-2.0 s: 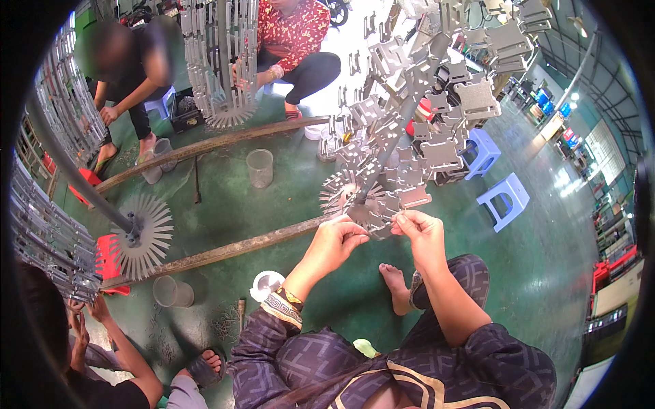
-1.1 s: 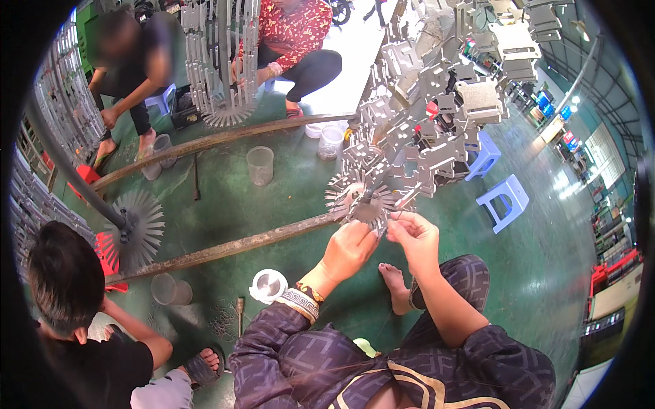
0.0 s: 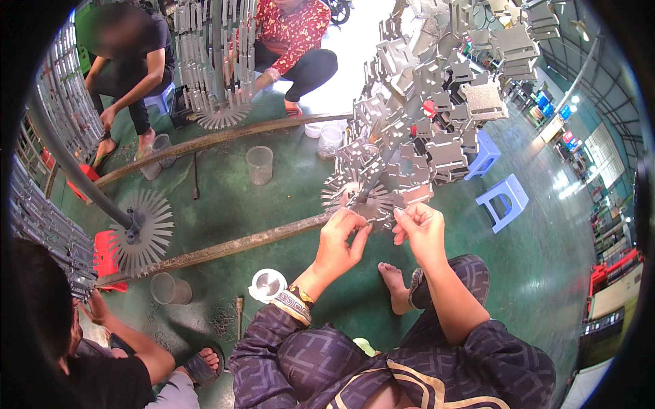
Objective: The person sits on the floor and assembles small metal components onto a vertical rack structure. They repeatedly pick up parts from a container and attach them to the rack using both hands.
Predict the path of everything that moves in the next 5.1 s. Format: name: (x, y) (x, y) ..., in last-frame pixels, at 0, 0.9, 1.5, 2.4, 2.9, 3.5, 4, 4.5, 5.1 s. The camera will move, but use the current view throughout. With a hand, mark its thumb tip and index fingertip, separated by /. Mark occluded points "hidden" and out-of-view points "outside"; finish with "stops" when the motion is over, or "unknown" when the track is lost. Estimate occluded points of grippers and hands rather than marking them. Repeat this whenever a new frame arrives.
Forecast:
left hand: (367, 228)/(363, 226) (365, 238)/(365, 234) (368, 253)/(374, 245) (365, 245)/(368, 242) (365, 245)/(366, 244) (369, 246)/(371, 245) (368, 237)/(367, 234) (367, 238)/(366, 234) (365, 239)/(361, 236)

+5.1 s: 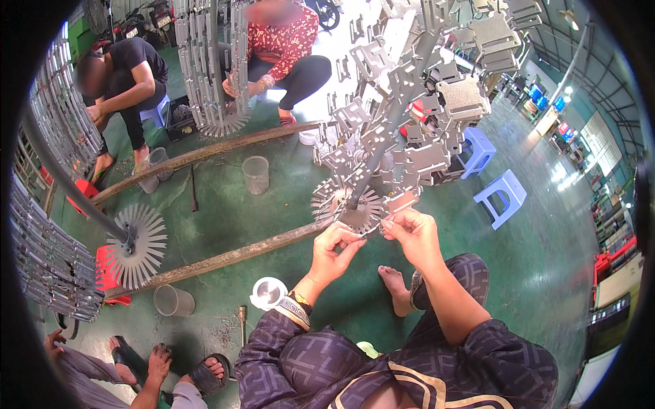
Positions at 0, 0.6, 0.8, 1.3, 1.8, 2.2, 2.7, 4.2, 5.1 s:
hanging rack loaded with metal plates: (397, 110) (404, 111) (406, 112) (399, 112) (394, 113) (401, 108) (412, 93) (418, 59) (396, 87)
small slotted metal plate: (369, 230) (370, 235) (371, 235) (371, 233) (370, 231) (379, 212) hidden hidden hidden
left hand: (361, 243)/(357, 240) (358, 243)/(353, 239) (359, 243)/(354, 240) (358, 243)/(353, 239) (364, 244)/(364, 239) (358, 232)/(359, 223) (401, 201)/(390, 196) (447, 127)/(423, 104) (366, 216)/(364, 213)
right hand: (386, 223)/(388, 226) (384, 224)/(385, 229) (384, 223)/(386, 229) (386, 224)/(388, 229) (373, 232)/(378, 235) (379, 219)/(387, 222) (382, 216)/(390, 216) (370, 226)/(385, 214) (375, 224)/(377, 207)

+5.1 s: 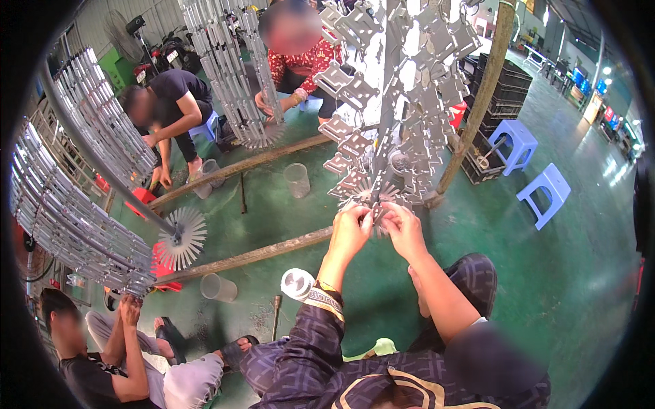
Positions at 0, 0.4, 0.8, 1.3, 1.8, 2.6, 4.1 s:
hanging rack loaded with metal plates: (391, 92) (388, 95) (387, 97) (394, 102) (395, 108) stops
left hand: (370, 215)/(370, 212) (367, 221)/(366, 217) (366, 227)/(364, 222) (373, 228)/(370, 224) (372, 241)/(374, 236) (379, 240)/(377, 234) (376, 236)/(373, 237)
right hand: (383, 222)/(384, 207) (376, 219)/(376, 211) (376, 219)/(378, 215) (377, 221)/(379, 207) (387, 212)/(386, 209) (384, 210)/(382, 207) (373, 231)/(378, 217)

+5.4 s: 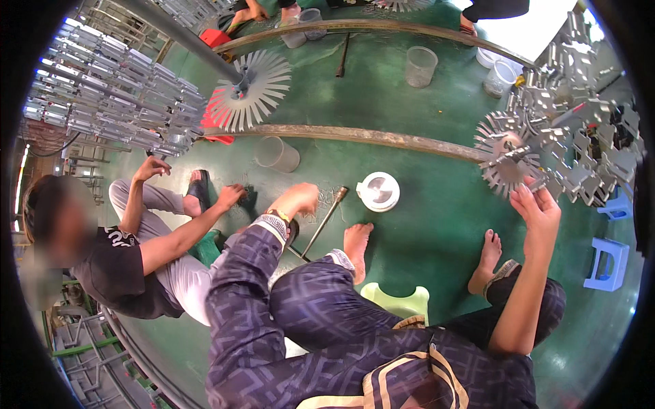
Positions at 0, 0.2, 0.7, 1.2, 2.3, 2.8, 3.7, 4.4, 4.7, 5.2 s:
hanging rack loaded with metal plates: (568, 118) (564, 124) (557, 129) (563, 131) (559, 134) (556, 136) (603, 106) (613, 107) (598, 107) (570, 133)
small slotted metal plate: (536, 185) (540, 180) (544, 179) (547, 178) (551, 174) (553, 172) (537, 174) (535, 175) (536, 169) (548, 177)
left hand: (313, 213)/(313, 212) (321, 196)/(322, 193) (318, 196)/(317, 194) (323, 200)/(323, 198) (323, 188)/(322, 188) (272, 197)/(275, 201) (405, 187)/(409, 183) (485, 195)/(488, 192) (486, 195)/(491, 192) (369, 230)/(369, 230)
right hand: (525, 187)/(526, 178) (530, 184)/(530, 175) (534, 182)/(534, 173) (535, 180)/(535, 171) (542, 176)/(540, 169) (544, 173)/(542, 165) (528, 176)/(527, 170) (525, 176)/(523, 172) (525, 174)/(523, 169) (540, 181)/(537, 175)

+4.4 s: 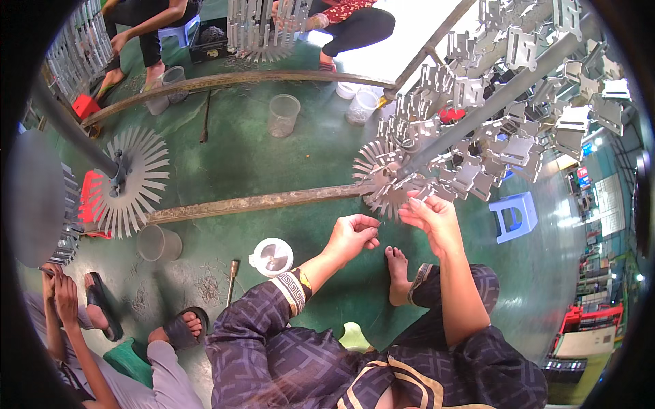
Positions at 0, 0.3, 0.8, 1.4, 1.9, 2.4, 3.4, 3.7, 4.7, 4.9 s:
hanging rack loaded with metal plates: (491, 107) (475, 114) (448, 144) (467, 124) (465, 122) (462, 130) (452, 141) (454, 135) (475, 119) (477, 115)
small slotted metal plate: (423, 194) (422, 189) (434, 189) (429, 195) (431, 199) (432, 202) (426, 208) (424, 207) (425, 189) (425, 187)
clear plastic cup of wire hooks: (369, 199) (369, 199) (369, 199) hidden hidden (355, 223) (328, 242) stops
left hand: (378, 229)/(379, 225) (379, 229)/(382, 224) (275, 298)/(275, 298) (252, 293)/(246, 286) (351, 248)/(350, 243) (342, 250)/(341, 247) (327, 274)/(325, 269) (328, 260)/(323, 260) (382, 224)/(383, 221) (386, 217)/(386, 215)
right hand: (414, 201)/(410, 195) (413, 198)/(409, 193) (428, 196)/(422, 192) (421, 202)/(420, 197) (421, 211)/(417, 203) (421, 216)/(420, 206) (419, 219)/(416, 209) (417, 219)/(415, 210) (418, 196)/(412, 192) (419, 193)/(412, 190)

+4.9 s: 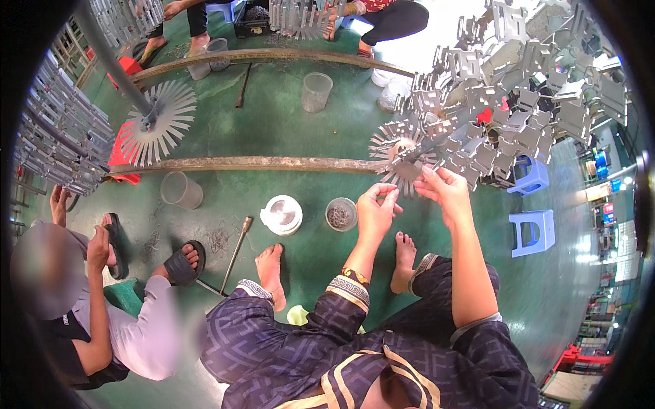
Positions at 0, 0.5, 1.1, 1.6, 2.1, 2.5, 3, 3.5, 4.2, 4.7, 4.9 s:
hanging rack loaded with metal plates: (491, 102) (491, 100) (492, 100) (491, 98) (494, 92) (497, 91) (497, 91) (499, 88) (493, 91) stops
small slotted metal plate: (434, 167) (428, 170) (428, 179) (427, 174) (427, 174) (427, 174) (425, 177) (424, 179) (424, 179) (426, 174) (429, 172)
small wire hook: (397, 188) (408, 188) (407, 193) (381, 192) (405, 191) (406, 191) (404, 194) (402, 197) (401, 192) (390, 194) (394, 194)
left hand: (394, 192)/(395, 190) (404, 192)/(402, 189) (405, 197)/(406, 194) (379, 192)/(378, 191) (404, 196)/(404, 192) (404, 194)/(404, 195) (402, 194)/(402, 198) (400, 197)/(401, 198) (400, 196)/(401, 197) (388, 196)/(387, 196) (394, 196)/(393, 198)
right hand: (427, 170)/(422, 168) (426, 169)/(422, 168) (413, 189)/(416, 180) (411, 182)/(414, 180) (412, 183)/(414, 182) (412, 185)/(413, 182) (407, 185)/(412, 185) (408, 186)/(410, 187) (408, 186)/(408, 184) (409, 182)/(408, 183) (410, 181)/(410, 184)

